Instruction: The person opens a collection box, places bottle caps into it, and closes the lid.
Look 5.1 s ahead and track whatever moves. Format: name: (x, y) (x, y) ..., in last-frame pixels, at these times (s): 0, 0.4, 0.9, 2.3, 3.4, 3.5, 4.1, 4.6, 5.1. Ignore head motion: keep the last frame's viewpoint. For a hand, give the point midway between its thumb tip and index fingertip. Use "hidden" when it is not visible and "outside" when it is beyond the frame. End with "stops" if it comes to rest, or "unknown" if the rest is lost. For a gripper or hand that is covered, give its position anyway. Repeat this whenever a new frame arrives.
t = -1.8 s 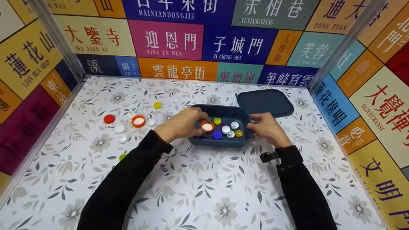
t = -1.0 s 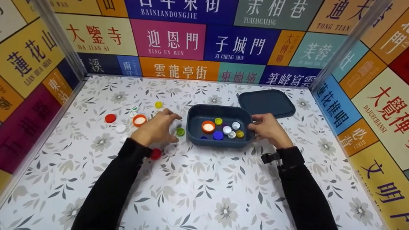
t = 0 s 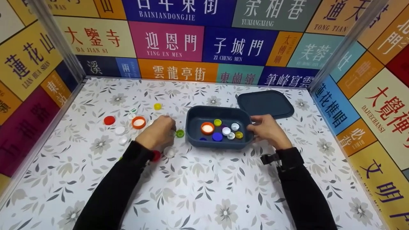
small white bottle cap: (173, 133) (173, 129) (191, 123) (198, 135) stops
green bottle cap: (180, 134) (180, 134) (180, 134) (180, 134) (180, 134) (180, 134) (179, 133) (178, 124) (193, 120)
left hand: (177, 131) (178, 127) (197, 122) (205, 124) (188, 130) (188, 131) (184, 132) (185, 123) (201, 119)

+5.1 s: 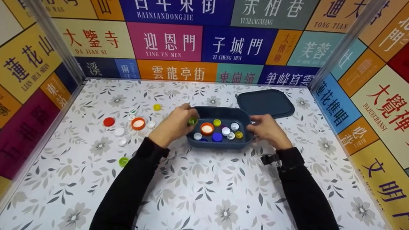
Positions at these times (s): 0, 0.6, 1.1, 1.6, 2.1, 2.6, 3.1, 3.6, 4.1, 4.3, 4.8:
green bottle cap: (192, 121) (198, 129) (197, 136) stops
small white bottle cap: (151, 125) (151, 125) (151, 125) (151, 125) hidden hidden hidden (155, 123) (154, 124) (154, 123) (167, 118)
left hand: (200, 120) (206, 128) (205, 126) (205, 124) (193, 114) (175, 114) (162, 117) (163, 122) (161, 125) (162, 124) (175, 116)

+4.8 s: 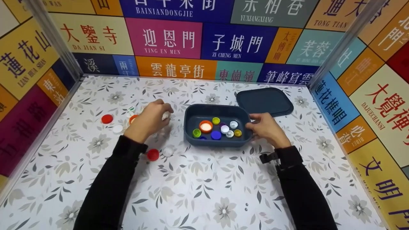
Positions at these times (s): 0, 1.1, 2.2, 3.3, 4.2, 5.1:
small white bottle cap: (166, 115) (198, 129) (198, 132) stops
translucent bottle cap: (167, 151) hidden hidden hidden (170, 149) (182, 130)
left hand: (174, 113) (206, 127) (204, 123) (180, 140) (176, 151) (192, 128)

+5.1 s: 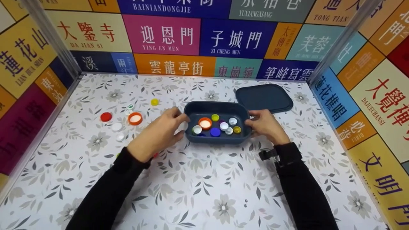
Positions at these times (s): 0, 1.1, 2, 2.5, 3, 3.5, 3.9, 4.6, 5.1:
translucent bottle cap: (181, 127) (207, 129) (210, 134) stops
large orange cap with white liner: (135, 118) (135, 118) (135, 118) (135, 118) (137, 118) (138, 118) (139, 119) (141, 119) (156, 114)
left hand: (191, 125) (215, 127) (212, 121) (186, 111) (154, 115) (147, 118) (147, 119) (149, 117) (164, 111)

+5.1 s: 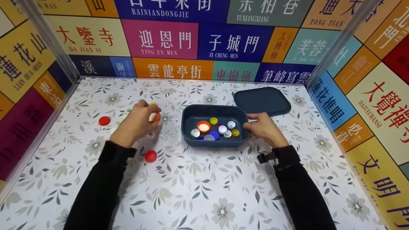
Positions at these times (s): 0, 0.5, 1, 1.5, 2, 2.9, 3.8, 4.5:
large orange cap with white liner: (155, 118) (179, 116) (196, 119) (195, 120) (195, 123) stops
left hand: (163, 115) (188, 114) (203, 118) (203, 118) (203, 118) (193, 104) (165, 103) (164, 110)

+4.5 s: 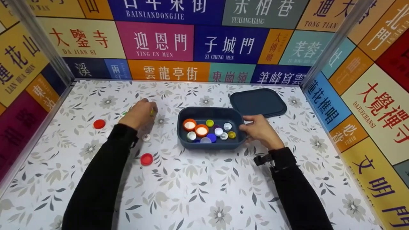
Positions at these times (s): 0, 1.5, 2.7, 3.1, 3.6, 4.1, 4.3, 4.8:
yellow bottle cap: (152, 111) (176, 114) (199, 137) stops
left hand: (159, 112) (184, 115) (207, 133) (206, 129) (190, 120) (164, 126) (160, 132) (154, 137)

